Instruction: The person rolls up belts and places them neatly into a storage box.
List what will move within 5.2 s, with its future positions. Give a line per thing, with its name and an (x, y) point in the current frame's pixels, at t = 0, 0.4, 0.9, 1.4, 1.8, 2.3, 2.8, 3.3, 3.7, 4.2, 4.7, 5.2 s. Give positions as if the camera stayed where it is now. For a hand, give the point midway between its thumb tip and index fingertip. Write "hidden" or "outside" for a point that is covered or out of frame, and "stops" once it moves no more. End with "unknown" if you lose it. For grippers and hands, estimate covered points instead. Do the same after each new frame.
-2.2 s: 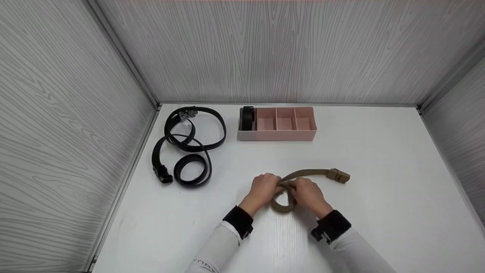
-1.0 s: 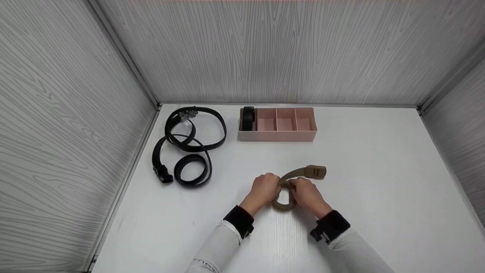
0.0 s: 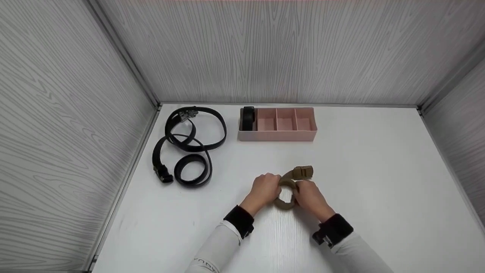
tan canvas belt: (288, 190) (286, 190) (285, 191) (286, 189) (287, 182) (288, 178) (288, 177) (287, 178) (278, 161) (269, 142) (267, 134) (268, 131)
left hand: (273, 183) (275, 180) (274, 180) (275, 175) (276, 170) (281, 165) (281, 168) (280, 167) (271, 152) (262, 134) (261, 127) (262, 124)
right hand: (290, 186) (289, 187) (289, 186) (293, 170) (291, 169) (293, 163) (294, 161) (292, 164) (293, 170) (302, 141) (304, 135) (309, 142)

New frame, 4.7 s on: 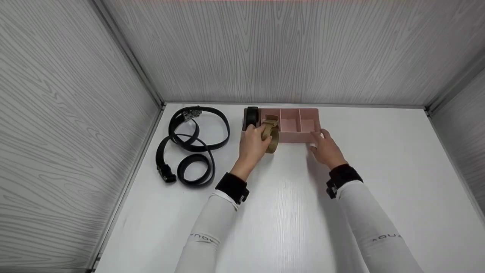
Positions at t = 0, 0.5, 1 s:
tan canvas belt: (271, 134) (272, 131) (277, 120)
pink divided storage box: (282, 126) (286, 131) (288, 136)
left hand: (265, 127) (266, 125) (273, 119)
right hand: (308, 136) (313, 143) (316, 150)

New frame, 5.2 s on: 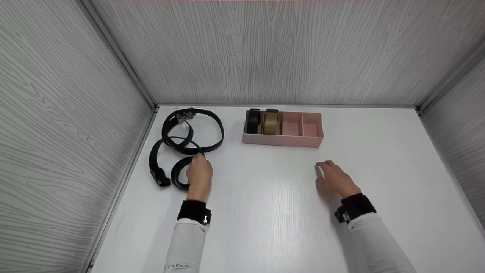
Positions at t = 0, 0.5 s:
right hand: (314, 167) (303, 169)

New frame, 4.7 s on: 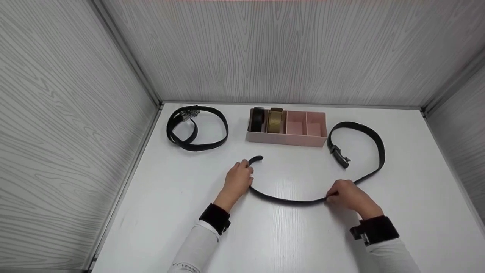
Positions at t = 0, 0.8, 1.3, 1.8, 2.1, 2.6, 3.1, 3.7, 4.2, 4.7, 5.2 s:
black leather belt with dark buckle: (322, 199) (331, 198) (327, 185) (323, 182) (320, 181) (319, 180) (319, 180) (318, 179) (285, 189) stops
left hand: (249, 172) (255, 167) (260, 172) (272, 176) (267, 178) (275, 182) (275, 190) (276, 193) (272, 193) stops
right hand: (323, 195) (291, 201) (287, 195) (283, 191) (280, 187) (282, 189) (286, 184) (285, 189) (284, 192) (281, 193) (285, 190)

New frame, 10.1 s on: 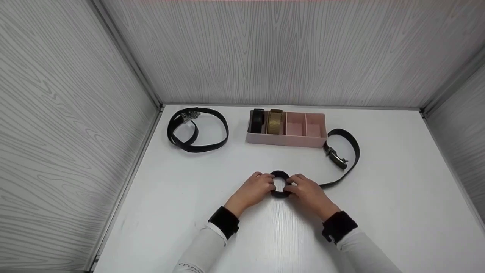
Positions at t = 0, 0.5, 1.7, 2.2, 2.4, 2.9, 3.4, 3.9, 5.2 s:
black leather belt with dark buckle: (281, 184) (281, 184) (283, 188) (281, 192) (284, 201) (286, 197) (285, 198) (280, 188) (282, 187)
left hand: (270, 185) (272, 186) (272, 191) (263, 195) (254, 195) (252, 193) (254, 191) (263, 191) (270, 189)
right hand: (283, 188) (282, 190) (282, 197) (302, 195) (330, 194) (353, 183) (341, 176) (295, 191) (286, 193)

